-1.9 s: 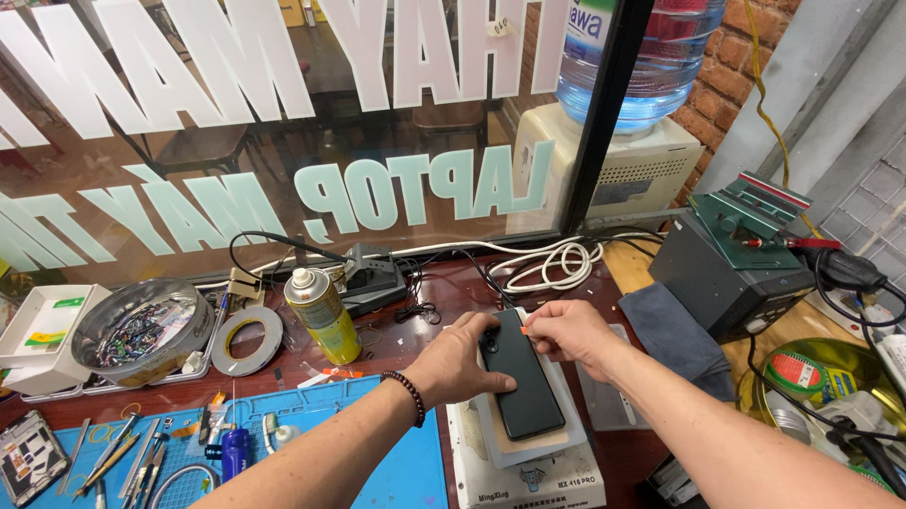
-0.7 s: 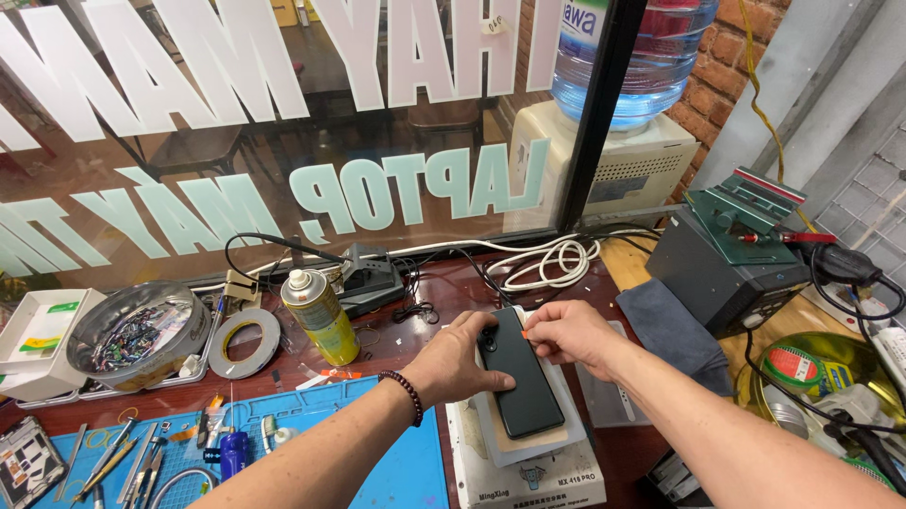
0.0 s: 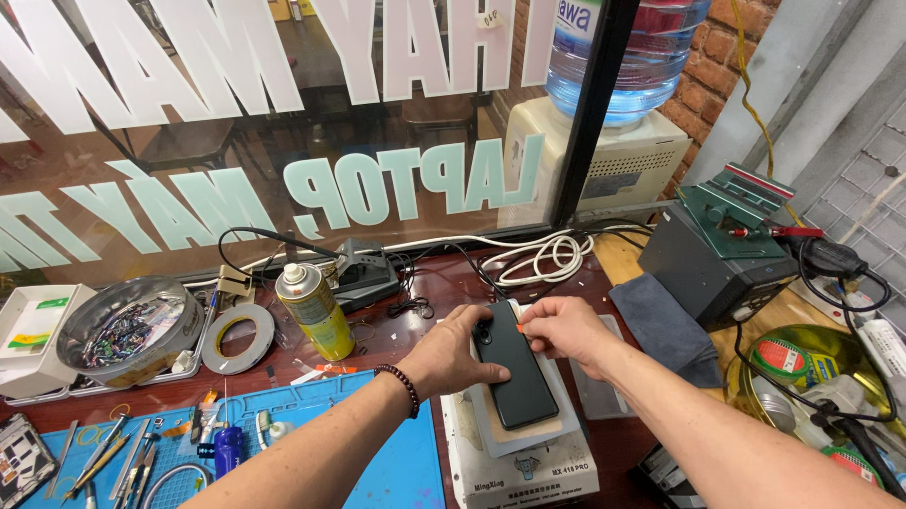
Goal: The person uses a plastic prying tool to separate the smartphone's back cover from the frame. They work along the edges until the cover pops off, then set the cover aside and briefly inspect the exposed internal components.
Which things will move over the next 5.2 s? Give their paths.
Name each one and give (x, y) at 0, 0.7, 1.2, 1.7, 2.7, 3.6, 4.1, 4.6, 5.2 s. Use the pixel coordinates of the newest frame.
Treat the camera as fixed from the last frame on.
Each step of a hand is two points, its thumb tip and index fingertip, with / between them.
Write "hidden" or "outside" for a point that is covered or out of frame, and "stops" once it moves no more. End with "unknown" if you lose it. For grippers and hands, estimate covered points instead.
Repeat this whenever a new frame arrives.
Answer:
small orange prying tool: (520, 328) (522, 331) (524, 334) (523, 335) (524, 337) (526, 341) stops
right hand: (527, 328)/(522, 326) (528, 331)/(522, 331) (529, 332)/(523, 331) (528, 333)/(523, 333) (529, 335)/(524, 337) (531, 338)/(526, 340) stops

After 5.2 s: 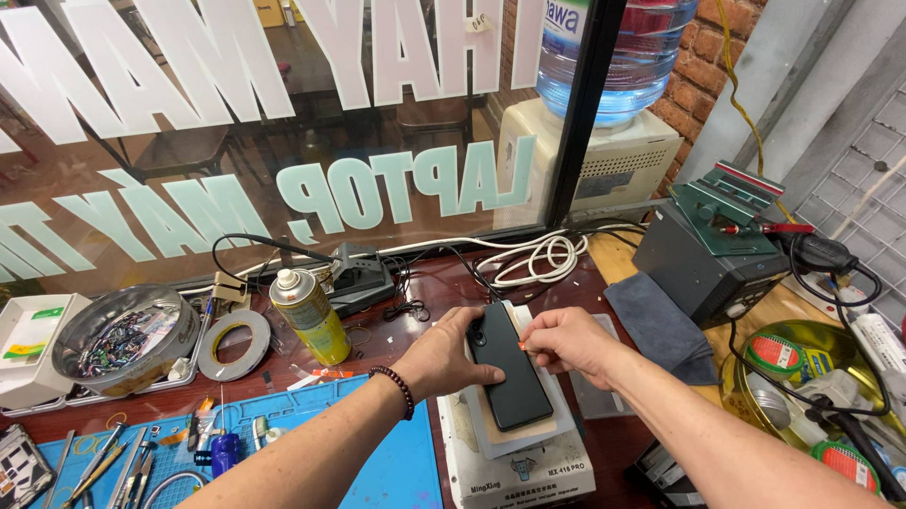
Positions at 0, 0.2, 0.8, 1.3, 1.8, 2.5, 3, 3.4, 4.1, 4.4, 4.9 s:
left hand: (498, 384)/(475, 313) (499, 382)/(475, 310) (500, 409)/(487, 331) (502, 420)/(482, 322) stops

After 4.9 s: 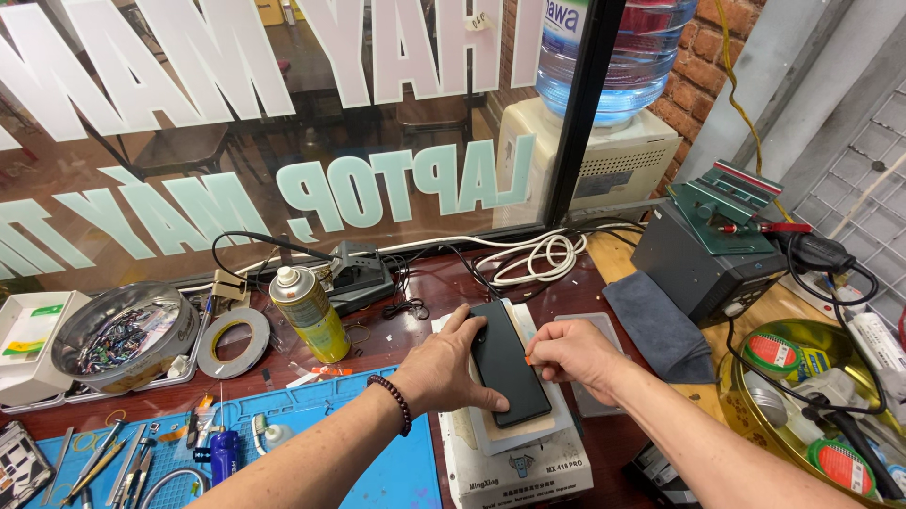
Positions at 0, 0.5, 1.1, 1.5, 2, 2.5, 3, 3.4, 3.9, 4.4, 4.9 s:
black smartphone: (505, 363) (505, 363) (504, 359) (496, 341) stops
small orange prying tool: (528, 359) (528, 359) (523, 351) (517, 334) (517, 335) (516, 337) (518, 339) (519, 342) (519, 341) (522, 346) (523, 352)
translucent plastic sheet: (511, 380) (511, 380) (508, 376) (499, 355) stops
left hand: (502, 418)/(478, 318) (499, 417)/(476, 318) (498, 408)/(477, 317) (493, 387)/(471, 309) (494, 407)/(481, 317) stops
right hand: (532, 356)/(530, 359) (532, 358)/(530, 356) (526, 351)/(525, 351) (517, 333)/(517, 332) (521, 335)/(518, 335) (516, 335)/(517, 334) (519, 338)/(519, 337) (521, 341)/(520, 342) (522, 340)/(521, 339) (524, 346)/(525, 346) (525, 349)/(525, 348)

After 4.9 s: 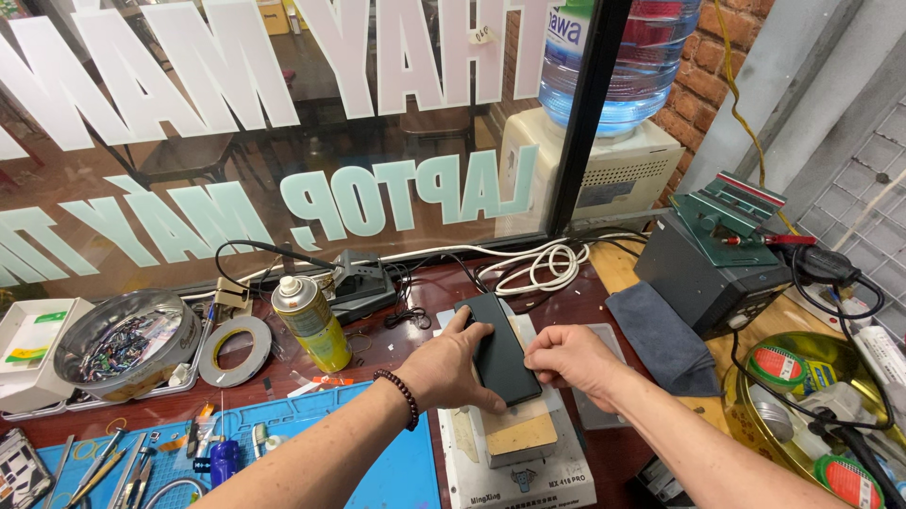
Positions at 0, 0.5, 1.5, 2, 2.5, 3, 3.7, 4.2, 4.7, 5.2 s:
small orange prying tool: (527, 363) (528, 366) (529, 368) (530, 371) (532, 373) (533, 373) stops
right hand: (528, 360)/(529, 359) (528, 362)/(530, 362) (531, 367)/(532, 366) (532, 370)/(532, 370) (532, 370)/(533, 370) (534, 373)/(536, 373) (539, 374)/(537, 375) stops

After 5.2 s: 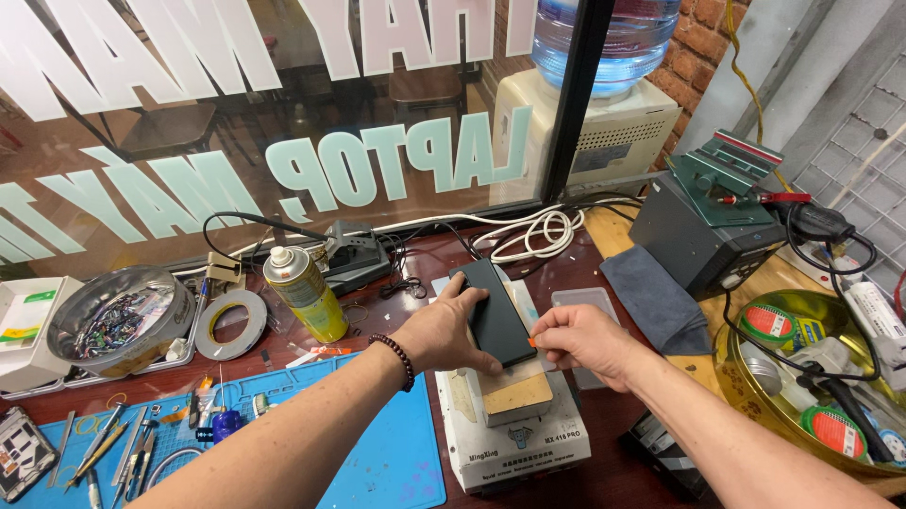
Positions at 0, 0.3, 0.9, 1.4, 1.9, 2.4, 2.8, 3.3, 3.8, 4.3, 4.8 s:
black smartphone: (491, 315) (491, 314) (491, 327) (490, 332) (479, 323) stops
small orange prying tool: (532, 342) (532, 342) (530, 350) (531, 350) (522, 299) (511, 298) (515, 295) (525, 301) (525, 308) stops
left hand: (493, 381)/(478, 291) (488, 373)/(478, 294) (458, 328)/(507, 302) (460, 333)/(502, 314) (472, 353)/(464, 306) (474, 363)/(489, 305) stops
right hand: (537, 340)/(534, 341) (536, 342)/(533, 344) (534, 352)/(531, 352) (534, 352)/(530, 350) (526, 298)/(522, 296) (516, 297)/(511, 296) (524, 296)/(521, 294) (526, 302)/(523, 304) (526, 308)/(523, 310) stops

